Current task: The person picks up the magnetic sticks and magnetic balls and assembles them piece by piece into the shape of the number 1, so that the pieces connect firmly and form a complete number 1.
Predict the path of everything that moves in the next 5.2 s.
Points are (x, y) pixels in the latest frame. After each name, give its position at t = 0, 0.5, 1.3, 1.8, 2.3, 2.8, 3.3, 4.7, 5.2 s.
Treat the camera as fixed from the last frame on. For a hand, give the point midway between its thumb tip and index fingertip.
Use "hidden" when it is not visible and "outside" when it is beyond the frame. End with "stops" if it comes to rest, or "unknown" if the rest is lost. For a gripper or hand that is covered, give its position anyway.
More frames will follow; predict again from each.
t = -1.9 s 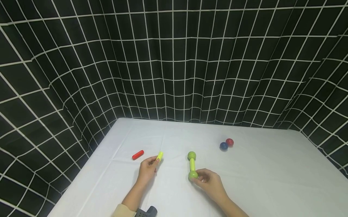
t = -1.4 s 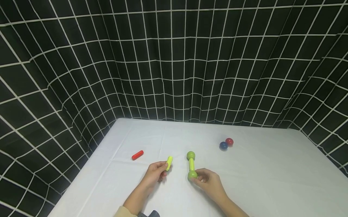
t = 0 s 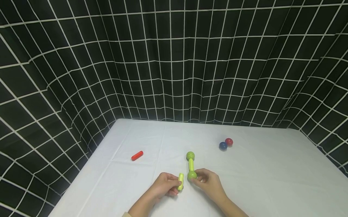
yellow-green magnetic stick: (181, 182) (185, 187) (190, 189) stops
left hand: (185, 183) (189, 188) (194, 190) (196, 190) stops
right hand: (195, 176) (196, 176) (195, 175) (195, 175) (195, 175) (196, 176) (196, 176) (217, 160) (228, 151)

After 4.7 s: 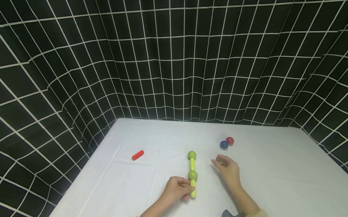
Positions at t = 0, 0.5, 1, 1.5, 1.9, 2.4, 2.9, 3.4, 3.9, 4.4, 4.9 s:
yellow-green magnetic stick: (193, 189) (193, 189) (193, 188) (193, 189) (193, 189) (193, 189) (193, 189) (193, 189) (193, 188) (194, 185) (195, 178)
green magnetic ball-and-stick dumbbell: (192, 165) (192, 165) (192, 165) (192, 165) (192, 165) (192, 165) (192, 165) (192, 165) (192, 165) (193, 162) (194, 156)
blue magnetic ball: (224, 145) (224, 145) (224, 145) (223, 145) (222, 145) (219, 144) (218, 147) (218, 156) (216, 169) (212, 176) (209, 181)
left hand: (197, 187) (197, 187) (197, 186) (197, 187) (197, 187) (197, 187) (197, 187) (196, 186) (197, 186) (197, 183) (198, 176)
right hand: (218, 159) (229, 150) (229, 147) (228, 146) (227, 145) (224, 144) (223, 147) (223, 156) (219, 169) (215, 177) (210, 182)

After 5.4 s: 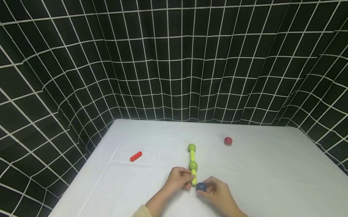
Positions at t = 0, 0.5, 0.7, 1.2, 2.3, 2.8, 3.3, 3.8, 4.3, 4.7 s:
blue magnetic ball: (201, 188) (197, 189) stops
left hand: (197, 175) (197, 175) (198, 175) (197, 174) (190, 181) (177, 183) (160, 177) (138, 169) (131, 162) (134, 159)

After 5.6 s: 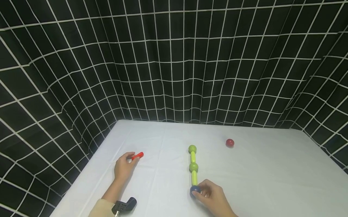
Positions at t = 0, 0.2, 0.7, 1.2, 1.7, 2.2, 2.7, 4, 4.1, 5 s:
yellow-green magnetic stick: (194, 178) (194, 178) (194, 178) (194, 177) (193, 173) (193, 169) (193, 168) (193, 166) stops
green magnetic ball-and-stick dumbbell: (193, 157) (193, 157) (193, 157) (192, 157) (192, 154) (192, 151) (192, 150) stops
blue magnetic ball: (195, 191) (195, 191) (195, 191) (194, 190) (194, 186) (194, 181) (193, 180) (193, 176) stops
red magnetic stick: (138, 156) (137, 157) (137, 157) (135, 155) (141, 155) (156, 162) (166, 169) (185, 190) (187, 190) (191, 189)
left hand: (140, 156) (140, 157) (141, 159) (140, 157) (145, 157) (160, 163) (170, 170) (190, 190) (191, 191) (196, 191)
right hand: (198, 191) (197, 190) (197, 190) (196, 190) (197, 186) (196, 181) (196, 180) (196, 177) stops

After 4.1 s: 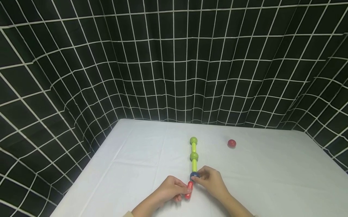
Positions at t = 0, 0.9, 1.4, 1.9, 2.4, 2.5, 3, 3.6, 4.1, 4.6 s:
right hand: (197, 177) (197, 177) (197, 177) (198, 177) (204, 170) (208, 168) (221, 163) (229, 157) (235, 149) (239, 144)

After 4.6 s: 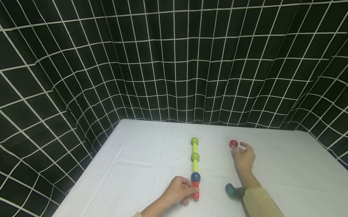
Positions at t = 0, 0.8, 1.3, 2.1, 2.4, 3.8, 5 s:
red magnetic ball: (233, 144) (233, 143) (233, 143) (231, 145) (230, 147) (219, 163) (208, 192)
right hand: (240, 144) (238, 142) (238, 142) (236, 145) (235, 147) (223, 163) (210, 192)

